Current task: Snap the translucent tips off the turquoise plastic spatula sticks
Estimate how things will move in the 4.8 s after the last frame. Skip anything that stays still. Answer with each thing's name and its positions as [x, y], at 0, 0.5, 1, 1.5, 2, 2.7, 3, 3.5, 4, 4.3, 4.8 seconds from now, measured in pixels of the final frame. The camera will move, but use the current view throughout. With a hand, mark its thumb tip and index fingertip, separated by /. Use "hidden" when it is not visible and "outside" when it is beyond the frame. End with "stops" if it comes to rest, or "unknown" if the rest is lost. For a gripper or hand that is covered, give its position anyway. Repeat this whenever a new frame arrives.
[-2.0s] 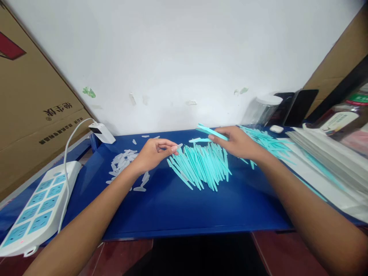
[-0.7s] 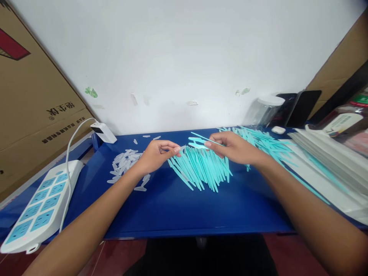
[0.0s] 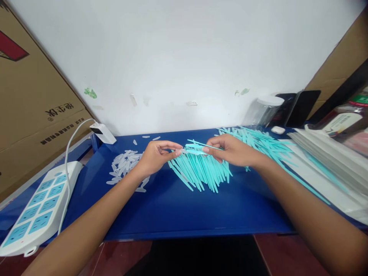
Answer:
left hand: [182, 152]/[182, 149] [184, 153]/[183, 148] [184, 151]/[182, 146] [183, 151]/[181, 146] [189, 157]/[186, 155] [174, 147]/[176, 145] [167, 142]/[170, 150] [175, 145]/[178, 146] [176, 148]/[181, 150] [178, 142]/[182, 152] [180, 149]/[182, 153]
right hand: [203, 152]/[213, 159] [203, 150]/[213, 158] [202, 150]/[210, 157] [202, 150]/[209, 156] [196, 155]/[210, 164] [199, 150]/[205, 154] stops

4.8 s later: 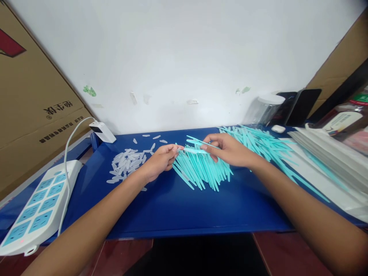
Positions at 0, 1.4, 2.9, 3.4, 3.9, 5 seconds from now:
bunch of turquoise plastic sticks: [199, 145] [198, 146] [195, 148] [199, 144] [201, 136] [180, 154]
left hand: [181, 148]/[183, 152] [181, 142]/[178, 149] [182, 146]/[181, 155] [175, 150]/[175, 145] [181, 149]/[183, 152] [189, 150]/[178, 168]
right hand: [200, 149]/[205, 153] [203, 151]/[206, 156] [200, 152]/[204, 158] [201, 147]/[206, 153] [204, 138]/[209, 146] [191, 161]/[190, 160]

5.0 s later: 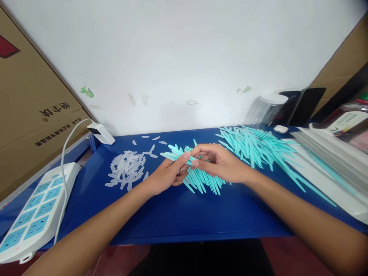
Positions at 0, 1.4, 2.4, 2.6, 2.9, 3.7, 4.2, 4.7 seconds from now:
bunch of turquoise plastic sticks: [179, 156] [213, 130] [212, 144] [212, 145] [213, 142] [202, 140] [201, 141] [200, 143]
left hand: [189, 153]/[178, 171] [189, 155]/[187, 165] [191, 158]/[191, 159] [190, 156]/[191, 159] [188, 154]/[190, 156] [188, 154]/[190, 153] [185, 149]/[185, 159] [189, 156]/[189, 154]
right hand: [191, 164]/[190, 163] [214, 135]/[221, 141] [219, 153]/[224, 154] [218, 153]/[224, 154] [214, 145]/[217, 145] [209, 143]/[209, 145] [206, 142]/[212, 149] [205, 145]/[212, 151]

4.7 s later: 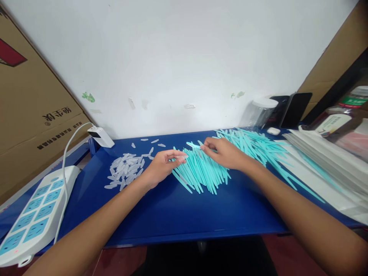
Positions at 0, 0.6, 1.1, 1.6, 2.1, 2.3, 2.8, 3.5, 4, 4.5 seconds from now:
bunch of turquoise plastic sticks: [197, 146] [197, 146] [197, 148] [198, 145] [197, 147] [198, 145] [201, 138] [206, 138] stops
left hand: [186, 158]/[187, 157] [184, 154]/[183, 166] [190, 160]/[188, 170] [182, 152]/[186, 157] [179, 155]/[179, 163] [177, 156]/[176, 165] [177, 157]/[176, 165] [179, 153]/[178, 164] [182, 156]/[181, 166] [182, 156]/[182, 167]
right hand: [201, 147]/[208, 153] [202, 148]/[208, 153] [202, 149]/[208, 154] [202, 147]/[208, 152] [202, 148]/[207, 153] [202, 146]/[208, 151] [206, 144]/[204, 142] [202, 143]/[201, 141] [204, 138]/[201, 140] [199, 145]/[199, 135]

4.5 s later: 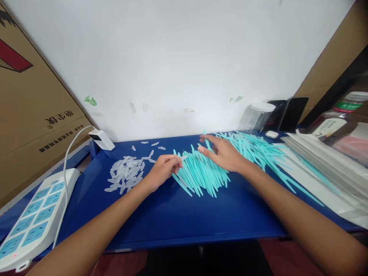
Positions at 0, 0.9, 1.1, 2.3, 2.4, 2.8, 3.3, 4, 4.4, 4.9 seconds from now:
right hand: [199, 148]/[199, 138] [200, 146]/[198, 140] [201, 146]/[199, 141] [201, 148]/[199, 146] [201, 147]/[198, 146] [210, 147]/[199, 144] [202, 146]/[199, 144] [205, 142]/[212, 152] [200, 158]/[199, 153] [211, 145]/[208, 146]

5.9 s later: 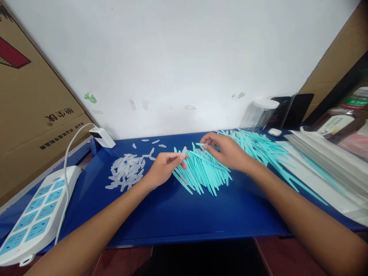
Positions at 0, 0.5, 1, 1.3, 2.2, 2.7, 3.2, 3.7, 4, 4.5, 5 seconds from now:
turquoise plastic spatula stick: [202, 145] [196, 152] [194, 157] [193, 159] [194, 155] [195, 155] [195, 156] [193, 158] stops
translucent plastic tip: [184, 151] [184, 154] [186, 155] [187, 159] hidden hidden hidden hidden hidden hidden hidden
left hand: [185, 157]/[186, 169] [183, 155]/[185, 165] [185, 154]/[186, 163] [189, 159]/[187, 164] [182, 157]/[187, 158] [180, 150]/[179, 157] [182, 151]/[183, 165] [185, 156]/[186, 154] [188, 161]/[189, 165] [187, 159]/[190, 162] [188, 160]/[191, 163]
right hand: [203, 147]/[201, 146] [197, 154]/[200, 155] [196, 160]/[200, 163] [195, 162]/[199, 164] [197, 160]/[200, 162] [196, 159]/[201, 162] [196, 160]/[201, 162] [197, 161]/[200, 163] [196, 164]/[198, 167] [195, 162]/[199, 166] [196, 161]/[199, 165]

